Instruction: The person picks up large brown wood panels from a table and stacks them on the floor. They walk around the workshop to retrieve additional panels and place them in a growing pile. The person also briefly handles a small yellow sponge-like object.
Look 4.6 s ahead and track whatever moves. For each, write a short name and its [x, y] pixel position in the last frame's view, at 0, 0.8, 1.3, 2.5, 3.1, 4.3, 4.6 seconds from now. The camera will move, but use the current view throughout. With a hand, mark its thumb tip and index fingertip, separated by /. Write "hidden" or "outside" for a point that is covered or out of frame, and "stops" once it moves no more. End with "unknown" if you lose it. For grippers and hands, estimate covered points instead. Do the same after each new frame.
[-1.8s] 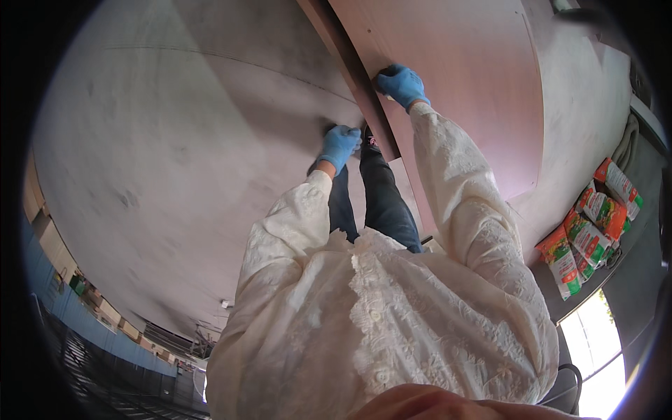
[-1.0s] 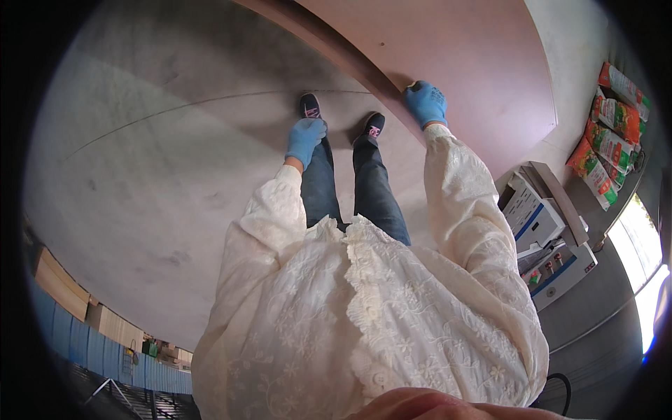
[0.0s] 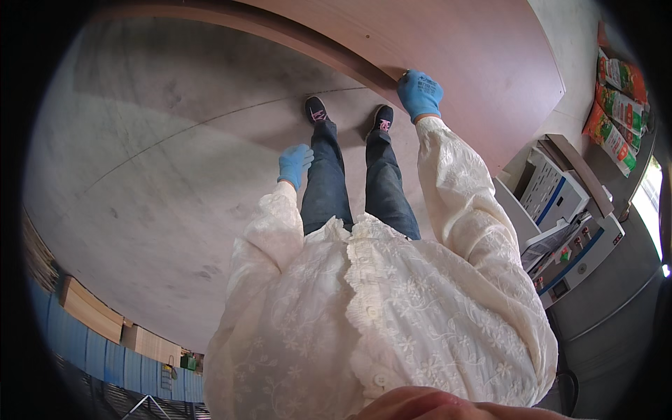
small yellow and black sponge-like tool: [405, 76] [412, 75] [410, 76] [427, 93] [488, 146] [524, 224] [508, 238]
left hand: [304, 146]/[306, 147] [296, 145]/[297, 146] [297, 139]/[299, 141] [330, 139]/[330, 142] [463, 122]/[463, 128] [518, 218]/[515, 202] [513, 249]/[518, 232]
right hand: [404, 78]/[408, 80] [410, 78]/[413, 83] [409, 77]/[414, 80] [432, 98]/[428, 101] [496, 148]/[489, 149] [532, 224]/[522, 224] [515, 231]/[505, 223]

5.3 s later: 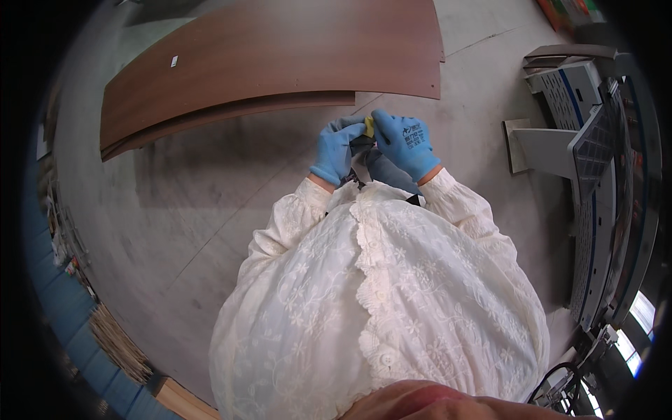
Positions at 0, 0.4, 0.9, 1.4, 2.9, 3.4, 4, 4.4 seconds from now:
small yellow and black sponge-like tool: [369, 129] [408, 119] [454, 96] [446, 93] [444, 95] [463, 88] [460, 86] [512, 85]
left hand: [358, 124]/[363, 120] [398, 116]/[404, 114] [453, 94]/[455, 89] [444, 87]/[441, 79] [432, 87]/[439, 85] [457, 85]/[458, 85] [449, 80]/[448, 86] [476, 67]/[476, 77]
right hand: [377, 129]/[380, 120] [418, 118]/[422, 115] [459, 107]/[459, 103] [472, 104]/[465, 94] [457, 101]/[461, 92] [469, 91]/[464, 96] [461, 87]/[455, 82] [514, 85]/[509, 90]

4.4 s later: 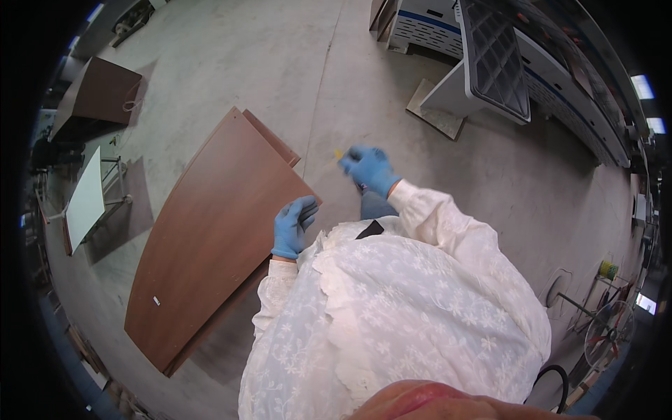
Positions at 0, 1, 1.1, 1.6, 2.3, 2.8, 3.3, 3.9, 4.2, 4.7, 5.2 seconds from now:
small yellow and black sponge-like tool: [344, 156] [414, 125] [410, 137] [386, 163] [311, 252] [240, 299] [221, 353] [195, 370] [187, 376] [183, 384] [163, 380]
left hand: [298, 200]/[310, 199] [321, 160]/[328, 162] [320, 162]/[327, 164] [306, 228]/[313, 224] [270, 357]/[271, 350] [288, 375]/[289, 372] [291, 395]/[292, 391] [235, 413]/[235, 410] [244, 411]/[244, 410] [219, 416]/[219, 415] [192, 411]/[193, 409]
right hand: [346, 158]/[348, 162] [406, 112]/[410, 117] [398, 123]/[401, 129] [370, 157]/[376, 155] [300, 258]/[304, 250] [239, 303]/[243, 297] [222, 356]/[224, 352] [203, 361]/[204, 359] [188, 378]/[190, 375] [183, 385]/[185, 384] [172, 378]/[172, 376]

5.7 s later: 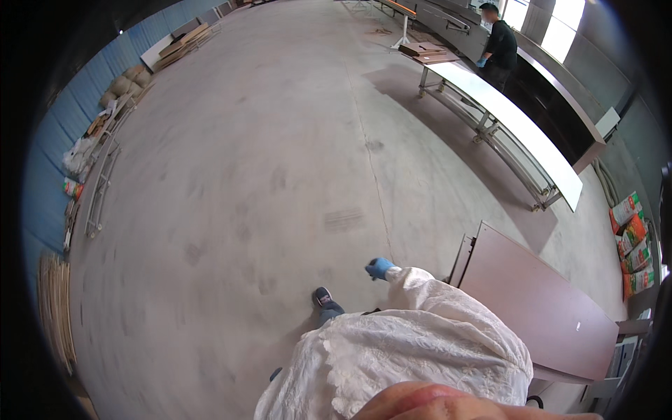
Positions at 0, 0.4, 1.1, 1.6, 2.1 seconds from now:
small yellow and black sponge-like tool: [372, 267] [380, 213] [389, 148] [388, 135] [398, 108]
left hand: [287, 359]/[290, 362] [261, 230]/[264, 233] [297, 173]/[299, 178] [308, 122]/[309, 126] [338, 88]/[338, 92]
right hand: [368, 268]/[371, 273] [392, 263]/[395, 267] [385, 144]/[386, 150] [386, 128]/[388, 135] [397, 104]/[397, 108]

